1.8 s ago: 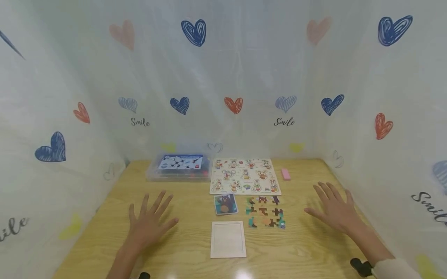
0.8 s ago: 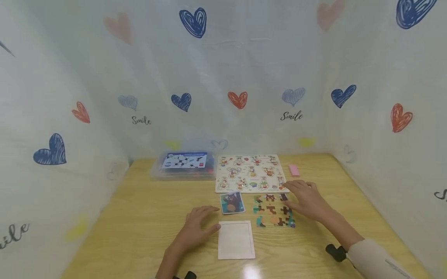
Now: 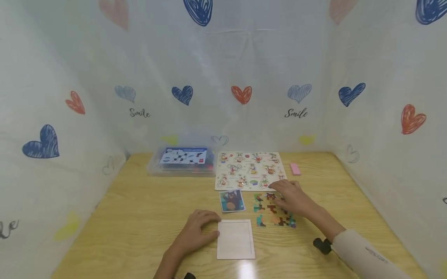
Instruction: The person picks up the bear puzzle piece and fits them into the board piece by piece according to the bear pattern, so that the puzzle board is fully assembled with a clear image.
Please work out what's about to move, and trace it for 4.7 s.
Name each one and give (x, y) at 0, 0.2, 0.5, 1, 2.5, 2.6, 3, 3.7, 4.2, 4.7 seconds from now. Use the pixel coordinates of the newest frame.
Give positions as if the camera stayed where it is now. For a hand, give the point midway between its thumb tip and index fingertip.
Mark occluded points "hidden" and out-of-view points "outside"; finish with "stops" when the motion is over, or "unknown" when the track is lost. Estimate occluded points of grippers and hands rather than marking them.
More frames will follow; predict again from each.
green corner puzzle piece: (258, 197) (258, 197) (258, 197) (258, 197) (259, 195) (259, 195) (258, 196) (256, 200) (251, 207) (245, 215)
right hand: (270, 196) (267, 195) (263, 197) (260, 197) (260, 195) (260, 195) (259, 198) (255, 206) (251, 212) (246, 219)

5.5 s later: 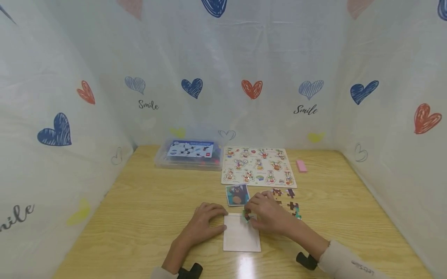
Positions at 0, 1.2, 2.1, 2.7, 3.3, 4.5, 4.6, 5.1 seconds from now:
green corner puzzle piece: (247, 215) (238, 221) (233, 221) stops
right hand: (246, 218) (238, 222) (234, 225) (231, 224) (234, 218) (268, 196) (271, 195) (276, 193)

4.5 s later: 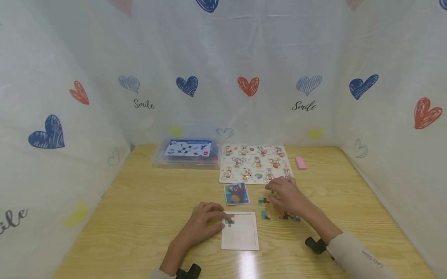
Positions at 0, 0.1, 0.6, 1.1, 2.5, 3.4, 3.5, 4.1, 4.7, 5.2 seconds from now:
right hand: (266, 195) (269, 193) (274, 192) (276, 192) (276, 192) (272, 192) (272, 193) (271, 195) stops

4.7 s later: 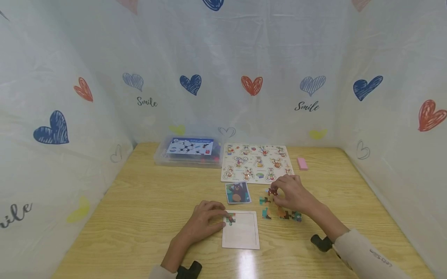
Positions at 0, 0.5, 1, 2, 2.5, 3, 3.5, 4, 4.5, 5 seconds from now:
bear face puzzle piece: (272, 191) (271, 194) (268, 196) (265, 200) (264, 202) (261, 206) (258, 209) (256, 211) (253, 215) (251, 218)
right hand: (272, 196) (272, 198) (268, 199) (265, 205) (264, 208) (261, 210) (257, 213) (254, 216) (252, 220) (250, 224)

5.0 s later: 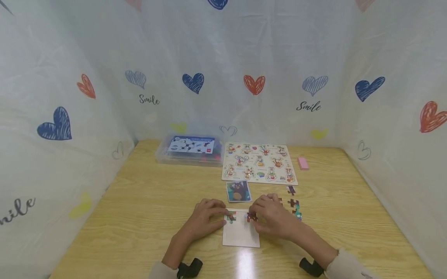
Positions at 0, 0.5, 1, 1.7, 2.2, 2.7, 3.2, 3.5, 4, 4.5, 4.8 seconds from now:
bear face puzzle piece: (252, 217) (249, 218) (244, 217) (241, 217) stops
right hand: (251, 222) (247, 224) (242, 223) (239, 221) (239, 220) (238, 220) (246, 215) (260, 203) (273, 196) (280, 194) (284, 192)

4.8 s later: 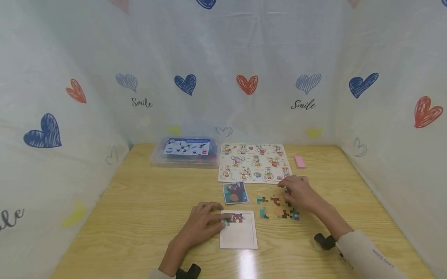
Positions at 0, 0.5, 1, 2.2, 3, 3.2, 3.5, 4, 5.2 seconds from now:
dark purple corner puzzle piece: (288, 191) (288, 188) (288, 188) (291, 189) (291, 188) (290, 189) (288, 189) (284, 191) (276, 200)
right hand: (280, 192) (284, 191) (285, 191) (290, 191) (291, 190) (290, 191) (289, 191) (284, 195) (275, 204)

